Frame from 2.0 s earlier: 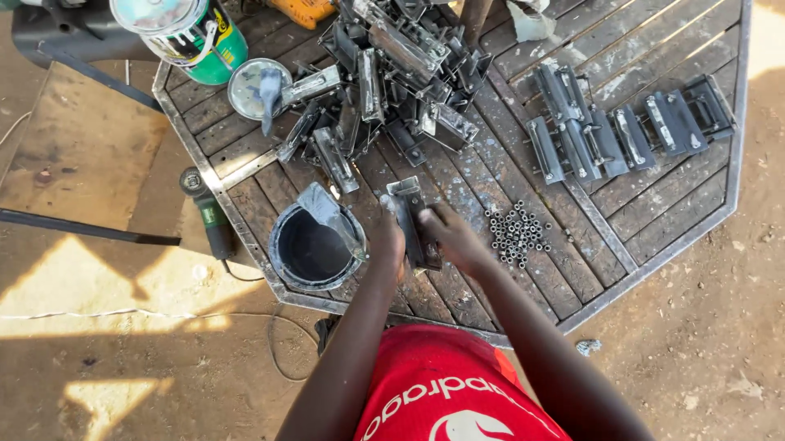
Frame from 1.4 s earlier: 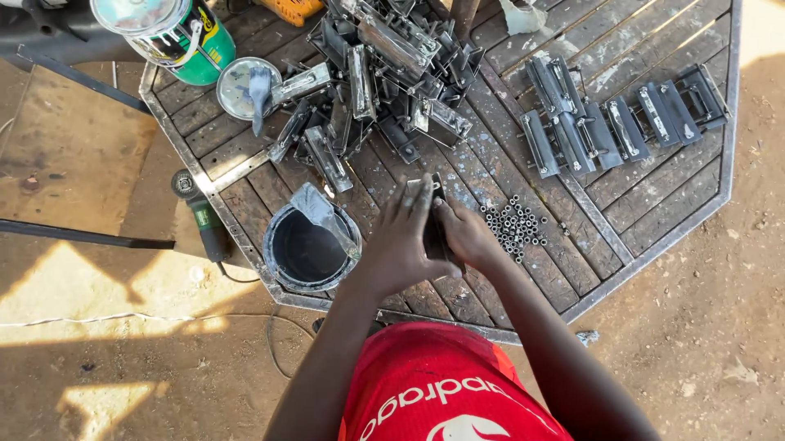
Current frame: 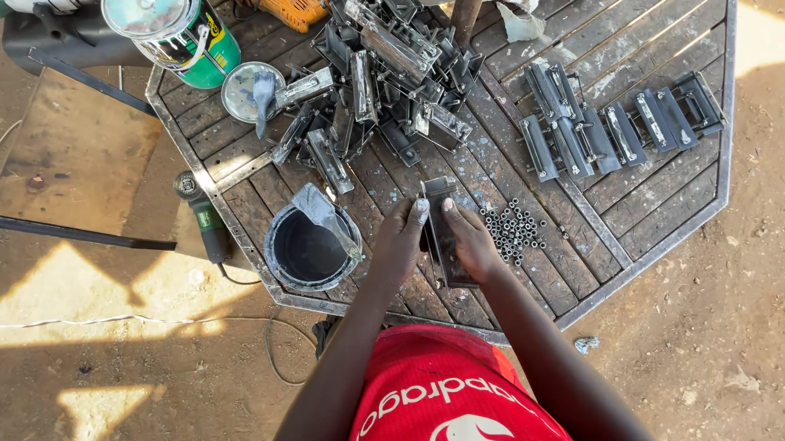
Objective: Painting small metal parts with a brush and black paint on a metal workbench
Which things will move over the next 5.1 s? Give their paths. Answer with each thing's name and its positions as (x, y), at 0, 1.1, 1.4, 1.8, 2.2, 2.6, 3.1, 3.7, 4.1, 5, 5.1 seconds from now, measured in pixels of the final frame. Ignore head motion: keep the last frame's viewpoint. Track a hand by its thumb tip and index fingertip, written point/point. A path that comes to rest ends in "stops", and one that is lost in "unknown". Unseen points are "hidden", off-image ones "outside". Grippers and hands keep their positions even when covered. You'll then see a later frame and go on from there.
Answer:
metal angle bracket with holes: (448, 233) (456, 216) (455, 212) (455, 208) (481, 209) (480, 212) (474, 222) (429, 236) (378, 244) (297, 231) (266, 240)
thin metal plate with bolts: (428, 227) (434, 216) (425, 207) (423, 201) (443, 203) (409, 214) (412, 212) (397, 226) stops
left hand: (423, 202)/(429, 200) (437, 225)/(437, 225) (431, 211)/(426, 218) (428, 196)/(427, 199) (451, 175)/(449, 163) (398, 188)/(411, 196) (418, 206)/(408, 194) (421, 245)/(425, 254) (362, 248)/(367, 256) (295, 274)/(304, 271) (270, 283)/(279, 278)
right hand: (443, 208)/(426, 213) (460, 195)/(448, 201) (462, 189)/(453, 199) (460, 193)/(451, 202) (484, 193)/(479, 203) (480, 195)/(474, 197) (477, 200)/(472, 193) (439, 205)/(429, 204) (395, 211)/(390, 212) (346, 220)/(363, 213) (331, 249)/(360, 227)

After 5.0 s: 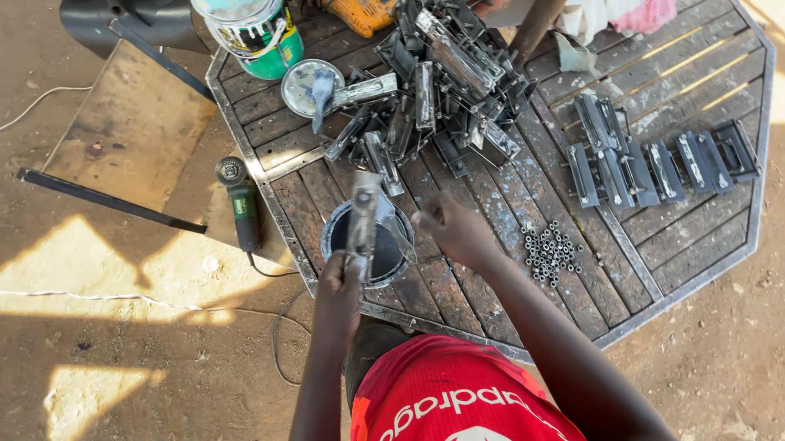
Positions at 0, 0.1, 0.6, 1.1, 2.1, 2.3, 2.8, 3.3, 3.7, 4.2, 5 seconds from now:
metal angle bracket with holes: (363, 224) (332, 229) (292, 241) (295, 240) (343, 243) (340, 250) (345, 257) (337, 273) (339, 267) (358, 262) (353, 265)
paint-covered flat brush: (391, 220) (391, 220) (398, 194) (364, 234) (411, 215) (408, 214) (368, 224) (379, 219) (401, 203) (402, 199) (408, 203)
left hand: (358, 266)/(365, 264) (332, 272)/(339, 268) (303, 277)/(308, 278) (299, 275)/(307, 278) (319, 280)/(330, 280) (314, 280)/(328, 279) (320, 284)/(334, 276) (308, 302)/(324, 307) (310, 298)/(320, 303) (338, 294)/(332, 309) (336, 308)/(324, 318)
right hand: (412, 219)/(423, 214) (394, 245)/(422, 227) (418, 207)/(420, 190) (361, 231)/(360, 221) (424, 189)/(426, 202) (419, 192)/(424, 202) (374, 199)/(378, 206) (386, 198)/(391, 204) (414, 183)/(416, 191) (419, 185)/(416, 185) (422, 182)/(425, 187)

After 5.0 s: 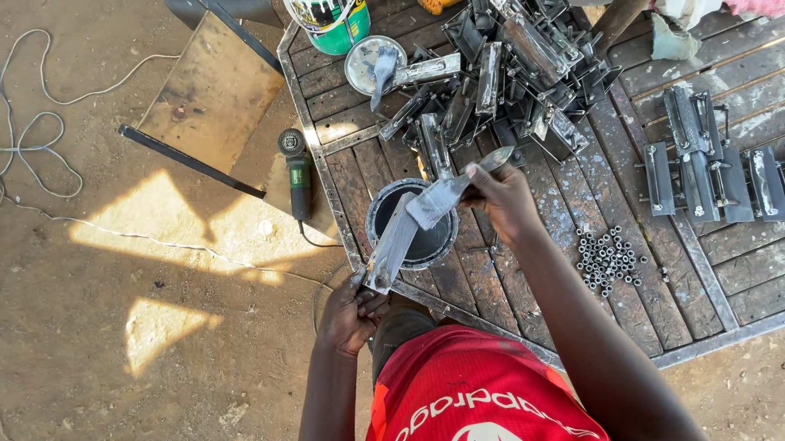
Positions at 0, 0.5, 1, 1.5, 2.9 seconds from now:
metal angle bracket with holes: (394, 243) (412, 209) (414, 206) (390, 199) (417, 232)
paint-covered flat brush: (456, 187) (430, 226) (447, 210) (436, 259) (519, 161)
left hand: (373, 282)/(361, 289) (383, 247)/(378, 262) (382, 245)/(384, 254) (369, 241)/(375, 242) (378, 255)/(382, 255)
right hand: (473, 168)/(476, 173) (437, 208)/(440, 208) (466, 198)/(464, 196) (434, 267)/(440, 262) (542, 147)/(539, 153)

